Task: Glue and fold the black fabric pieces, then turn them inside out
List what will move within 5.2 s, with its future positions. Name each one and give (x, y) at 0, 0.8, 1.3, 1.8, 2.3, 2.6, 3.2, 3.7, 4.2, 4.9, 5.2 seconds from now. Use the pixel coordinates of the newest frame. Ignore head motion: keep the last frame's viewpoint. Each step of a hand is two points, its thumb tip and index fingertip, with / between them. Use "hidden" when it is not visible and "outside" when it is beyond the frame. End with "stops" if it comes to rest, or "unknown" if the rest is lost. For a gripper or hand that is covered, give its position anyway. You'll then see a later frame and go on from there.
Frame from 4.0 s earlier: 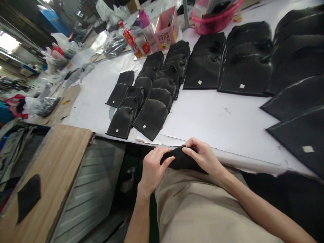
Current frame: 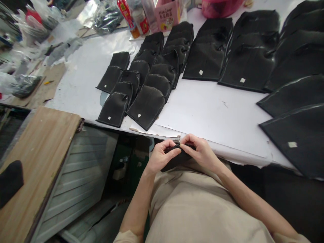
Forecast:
black fabric piece: (176, 159) (170, 158) (169, 159) (170, 159) (170, 160) (170, 162) (168, 160) (171, 157) (169, 154) (176, 153) (177, 152)
left hand: (181, 148)/(176, 152) (167, 145)/(163, 153) (170, 147)/(165, 153) (169, 148)/(164, 154) (171, 146)/(166, 154) (169, 147)/(166, 153) (158, 146)/(157, 152) (153, 144)/(152, 151) (144, 141)/(144, 148) (149, 142)/(153, 147) (177, 144)/(170, 147)
right hand: (181, 145)/(182, 148) (173, 153)/(175, 148) (173, 154)/(178, 150) (173, 157)/(179, 152) (174, 150)/(182, 152) (173, 150)/(182, 152) (179, 156)/(184, 153) (185, 155)/(192, 154) (192, 140)/(191, 139) (196, 129)/(199, 139) (184, 132)/(190, 140)

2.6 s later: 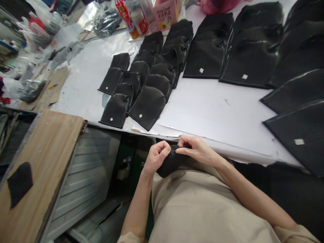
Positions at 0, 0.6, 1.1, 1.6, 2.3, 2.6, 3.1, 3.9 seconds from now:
black fabric piece: (172, 161) (170, 159) (173, 157) (171, 154) (178, 153) (179, 152) (182, 146) (161, 147)
left hand: (171, 147)/(168, 153) (160, 146)/(159, 152) (155, 145)/(154, 151) (146, 141)/(146, 148) (151, 142)/(155, 147) (178, 144)/(172, 147) (149, 153)/(165, 151) (135, 153)/(143, 144)
right hand: (175, 150)/(184, 151) (181, 155)/(186, 153) (187, 154)/(194, 153) (193, 139)/(193, 138) (198, 128)/(201, 138) (185, 131)/(191, 139) (203, 114)/(208, 125) (192, 124)/(194, 124)

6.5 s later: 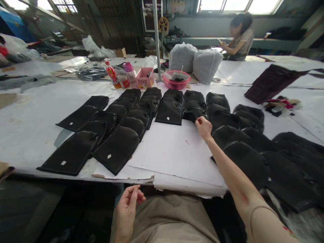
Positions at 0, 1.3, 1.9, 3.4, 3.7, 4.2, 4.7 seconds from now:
black fabric piece with white sticker: (194, 115) (200, 119) (201, 124) (196, 127) (195, 127) (189, 127) (177, 141)
left hand: (138, 190)/(139, 187) (194, 127)/(193, 127) (201, 130)/(199, 133) (196, 134)/(195, 136) (192, 132)/(192, 135) (188, 130)/(186, 133) (175, 144)/(173, 143)
right hand: (197, 121)/(197, 121) (214, 125)/(211, 125) (217, 124)/(212, 125) (210, 128)/(206, 127) (217, 129)/(215, 129) (222, 128)/(219, 129) (216, 125)/(211, 118)

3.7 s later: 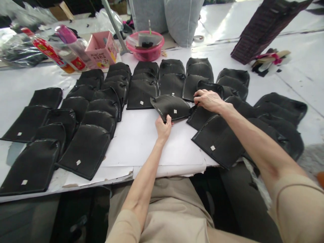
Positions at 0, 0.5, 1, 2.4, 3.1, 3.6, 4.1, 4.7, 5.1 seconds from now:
black fabric piece with white sticker: (171, 108) (163, 110) (149, 130) (146, 142) (146, 142) (146, 142) (146, 142) (146, 142) (147, 146)
black fabric piece: (209, 92) (211, 92) (203, 95) stops
left hand: (168, 114)/(169, 118) (161, 114)/(161, 118) (145, 136)/(144, 133) (120, 172)/(124, 169) (121, 178)/(126, 171) (61, 193)/(79, 186) (124, 202)/(120, 178) (119, 173)/(116, 160) (127, 164)/(126, 154)
right hand: (197, 104)/(195, 105) (203, 102)/(201, 104) (193, 102)/(188, 94) (132, 167)/(119, 171) (133, 173)/(119, 175) (132, 175)/(110, 184) unknown

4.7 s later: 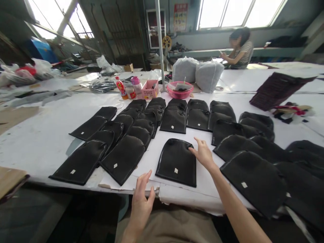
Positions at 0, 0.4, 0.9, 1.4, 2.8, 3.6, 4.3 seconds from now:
black fabric piece with white sticker: (177, 162) (175, 167) (178, 178) (179, 191) (168, 190) (160, 203) (153, 207)
left hand: (151, 185)/(151, 171) (157, 180)/(157, 169) (158, 184)/(158, 172) (165, 182)/(163, 169) (144, 230)/(136, 241) (133, 200)/(130, 192) (132, 202)/(133, 197)
right hand: (191, 148)/(193, 139) (184, 149)/(186, 139) (179, 158)/(181, 154) (184, 174)/(183, 169) (190, 157)/(191, 155) (171, 181)/(172, 181) (166, 178)/(166, 173)

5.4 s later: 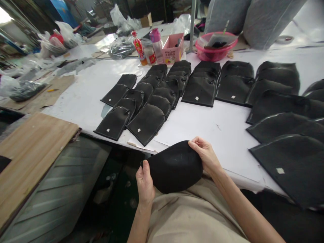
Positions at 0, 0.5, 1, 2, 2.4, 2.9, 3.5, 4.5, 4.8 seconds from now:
black fabric piece with white sticker: (174, 167) (174, 171) (179, 163) (178, 176) (177, 176) (179, 176) stops
left hand: (145, 161)/(153, 161) (146, 162)/(151, 161) (161, 159)/(157, 148) (170, 155)/(169, 166) (173, 156)/(171, 161) (174, 156)/(173, 159) (176, 157)/(173, 159) (176, 157)/(174, 160) (178, 161)/(175, 159)
right hand: (189, 142)/(193, 148) (189, 142)/(193, 148) (184, 146)/(190, 151) (175, 161)/(178, 163) (179, 162)/(176, 166) (177, 156)/(178, 156) (178, 157)/(178, 152) (179, 160)/(180, 159) (179, 159)/(181, 159)

